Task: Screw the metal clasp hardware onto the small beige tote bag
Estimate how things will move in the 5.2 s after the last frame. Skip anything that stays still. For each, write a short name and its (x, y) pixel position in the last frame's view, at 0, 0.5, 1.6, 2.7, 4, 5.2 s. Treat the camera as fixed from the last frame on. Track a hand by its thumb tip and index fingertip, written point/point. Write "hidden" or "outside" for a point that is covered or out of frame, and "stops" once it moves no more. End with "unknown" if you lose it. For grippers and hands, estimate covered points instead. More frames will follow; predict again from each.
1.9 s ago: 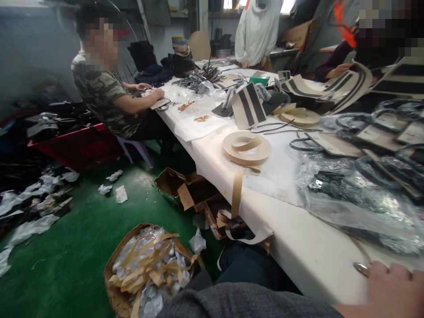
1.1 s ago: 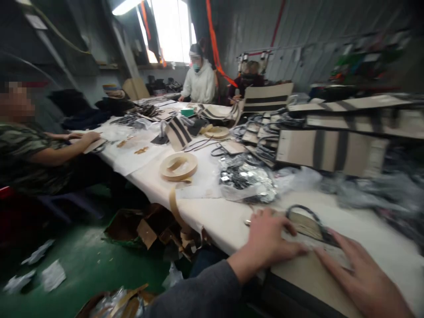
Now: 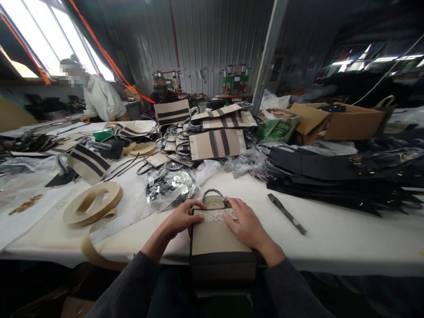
left hand: (203, 217)/(204, 210) (200, 217)/(203, 210) (201, 218)/(203, 211) (208, 213)/(200, 211) (211, 226)/(215, 218) (209, 228)/(214, 220)
right hand: (226, 213)/(226, 197) (227, 213)/(224, 198) (226, 213)/(224, 199) (226, 214)/(230, 207) (226, 217)/(230, 208) (228, 226)/(212, 222)

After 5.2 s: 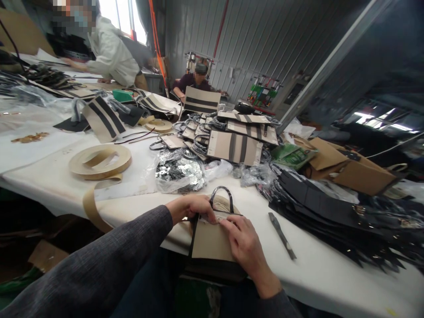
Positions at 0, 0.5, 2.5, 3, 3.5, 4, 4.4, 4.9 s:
small silver clasp plate: hidden hidden hidden hidden (208, 165) (225, 222) (222, 218) (221, 220)
right hand: (232, 229)/(219, 220) (231, 228)/(220, 222) (181, 169)/(176, 168) (180, 172)/(181, 168) (208, 172)/(210, 171) (231, 223)/(227, 224) (226, 220)/(220, 221) (227, 221)/(221, 223)

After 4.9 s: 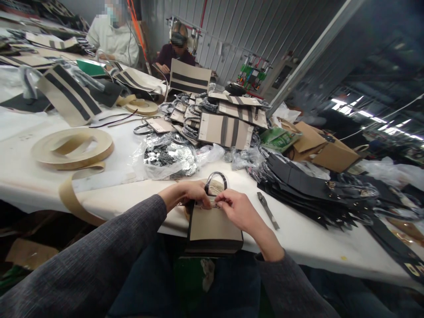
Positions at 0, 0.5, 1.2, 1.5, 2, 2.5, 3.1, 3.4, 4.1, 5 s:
dark metal hand tool: (268, 210) (268, 210) (268, 210) (268, 210) (271, 204) (288, 208) (237, 200) (238, 198) (238, 199) (242, 201)
right hand: (221, 203)/(216, 205) (227, 210)/(214, 208) (225, 210)/(214, 207) (225, 209)/(215, 207) (265, 189)/(265, 190) (296, 187)/(295, 195) (245, 180)/(241, 199) (244, 176)/(241, 197) (247, 176)/(245, 199) (257, 174)/(252, 197)

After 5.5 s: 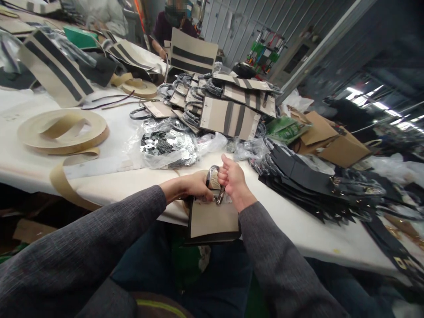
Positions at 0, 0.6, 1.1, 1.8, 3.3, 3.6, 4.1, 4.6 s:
dark metal hand tool: (223, 184) (239, 196) (244, 188) (236, 191) (244, 202) (239, 202) (236, 200) (232, 197)
left hand: (212, 201)/(217, 191) (211, 202)/(216, 194) (211, 204)/(215, 195) (211, 204)/(217, 194) (212, 205)/(213, 200) (212, 204)/(215, 196) stops
right hand: (222, 151)/(230, 170) (251, 171)/(247, 197) (259, 156)/(256, 181) (241, 161)/(243, 186) (276, 179)/(258, 200) (258, 175)/(250, 203) (248, 174)/(243, 202) (242, 170)/(240, 198)

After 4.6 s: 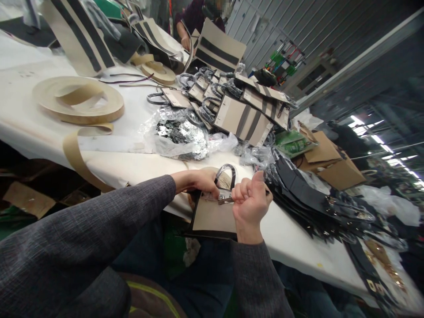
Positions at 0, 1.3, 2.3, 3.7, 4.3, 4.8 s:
small beige tote bag with black trim: (214, 215) (213, 214) (214, 215) (222, 218) stops
dark metal hand tool: (244, 196) (240, 199) (240, 194) (268, 202) (263, 193) (263, 193)
right hand: (262, 172)/(252, 198) (254, 173)/(244, 198) (257, 170)/(247, 196) (266, 175)/(269, 190) (247, 202)/(238, 192) (246, 201)/(238, 199)

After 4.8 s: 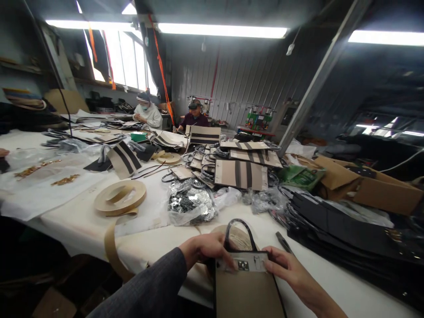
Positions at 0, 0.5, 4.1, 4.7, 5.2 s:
small beige tote bag with black trim: (246, 288) (247, 277) hidden hidden (229, 265)
small silver clasp plate: (243, 265) (240, 251) hidden hidden (228, 247)
left hand: (237, 274)/(242, 264) (232, 251)/(230, 247) unknown
right hand: (264, 260)/(259, 260) (256, 245)/(255, 245) unknown

